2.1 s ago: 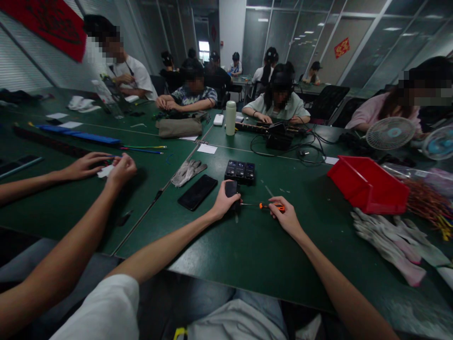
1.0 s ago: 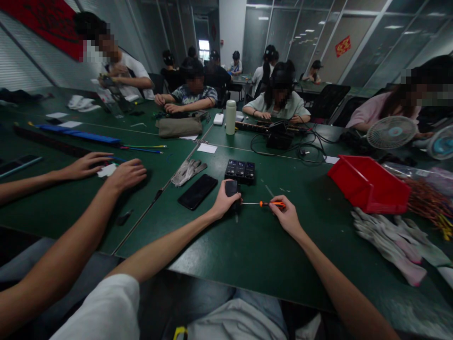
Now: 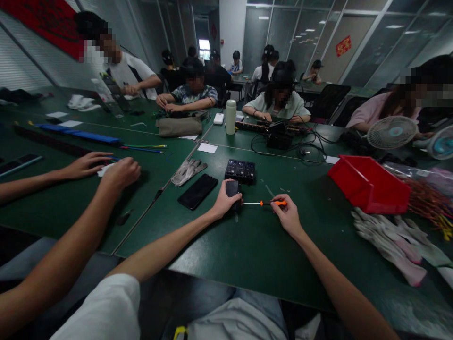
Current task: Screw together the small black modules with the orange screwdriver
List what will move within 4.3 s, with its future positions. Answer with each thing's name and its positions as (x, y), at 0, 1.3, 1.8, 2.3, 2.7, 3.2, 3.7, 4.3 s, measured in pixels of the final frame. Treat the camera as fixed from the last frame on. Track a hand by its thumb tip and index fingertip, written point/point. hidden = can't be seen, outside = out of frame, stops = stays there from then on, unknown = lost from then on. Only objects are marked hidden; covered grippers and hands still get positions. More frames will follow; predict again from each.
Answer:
left hand: (242, 194)/(235, 182) (242, 194)/(235, 183) (243, 194)/(235, 182) (243, 194)/(236, 182) (242, 192)/(235, 182) (237, 186)/(235, 182) (240, 189)/(237, 183) (241, 190)/(238, 183)

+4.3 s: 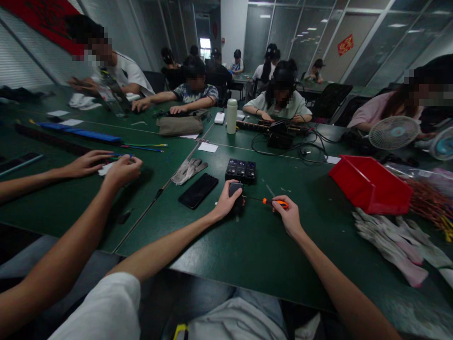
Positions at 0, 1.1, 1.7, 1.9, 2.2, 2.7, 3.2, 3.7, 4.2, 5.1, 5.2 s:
orange and black screwdriver: (267, 201) (268, 201) (268, 200) (268, 201) (269, 201) (269, 201) (269, 200) (269, 200) (269, 202) (273, 195) (274, 195)
left hand: (242, 190)/(238, 183) (246, 199)/(240, 183) (246, 200)/(240, 183) (247, 200)/(240, 183) (247, 200)/(240, 183) (247, 200)/(240, 183) (247, 200)/(240, 183) (247, 200)/(240, 183) (247, 200)/(240, 183) (246, 197)/(238, 182) (246, 196)/(238, 182)

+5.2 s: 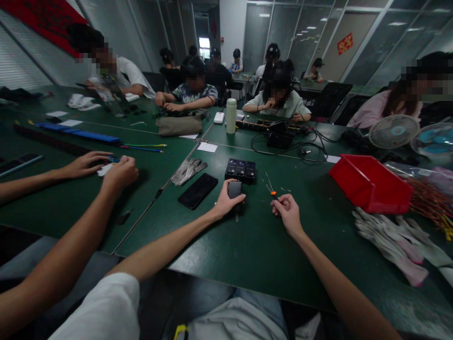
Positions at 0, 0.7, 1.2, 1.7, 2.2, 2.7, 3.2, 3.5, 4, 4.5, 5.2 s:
small black module: (235, 195) (242, 201) (243, 201) (244, 199) (243, 199) (244, 199) (242, 198) (243, 199) (239, 197) (235, 193) (235, 194)
orange and black screwdriver: (274, 195) (256, 206) (256, 205) (259, 203) (259, 204) (259, 205) (258, 204) (257, 205) (264, 201) stops
left hand: (245, 196)/(237, 182) (252, 203)/(243, 187) (254, 204)/(245, 187) (254, 208)/(246, 184) (253, 208)/(245, 184) (254, 210)/(246, 185) (252, 206)/(244, 185) (253, 209)/(245, 185) (249, 204)/(241, 182) (242, 196)/(235, 178) (243, 195)/(236, 180)
right hand: (275, 202)/(278, 201) (250, 216)/(254, 215) (251, 216)/(256, 214) (254, 213)/(259, 211) (253, 214)/(256, 212) (253, 216)/(256, 215) (253, 215)/(255, 212) (253, 215)/(255, 213) (264, 206)/(262, 203) stops

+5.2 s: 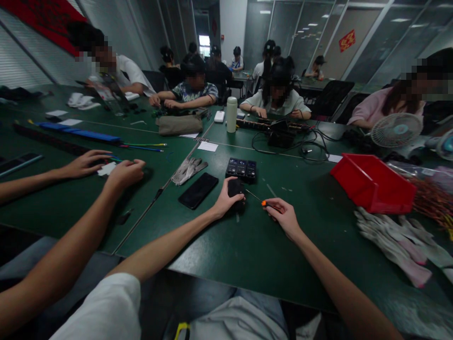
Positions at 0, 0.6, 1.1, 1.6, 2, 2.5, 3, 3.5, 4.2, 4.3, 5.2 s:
small black module: (236, 194) (236, 193) (237, 194) (241, 197) (246, 205) (247, 207) (245, 213) (244, 204) (236, 195) stops
orange and black screwdriver: (265, 204) (268, 200) (268, 199) (270, 197) (262, 199) (263, 200) (265, 200) (270, 194) (267, 201) (269, 199) (265, 202)
left hand: (244, 195)/(237, 179) (245, 198)/(239, 180) (247, 198)/(240, 180) (251, 205)/(244, 184) (257, 215)/(251, 191) (256, 219)/(252, 191) (247, 197)/(254, 195) (249, 205)/(250, 190) (243, 192)/(237, 181) stops
right hand: (268, 208)/(266, 202) (268, 206)/(270, 200) (271, 203)/(270, 198) (271, 204)/(269, 203) (257, 221)/(257, 203) (256, 219)/(257, 206) (260, 217)/(256, 203) (269, 207)/(264, 195) (272, 203)/(269, 199) (270, 204)/(270, 198) (268, 207)/(269, 203)

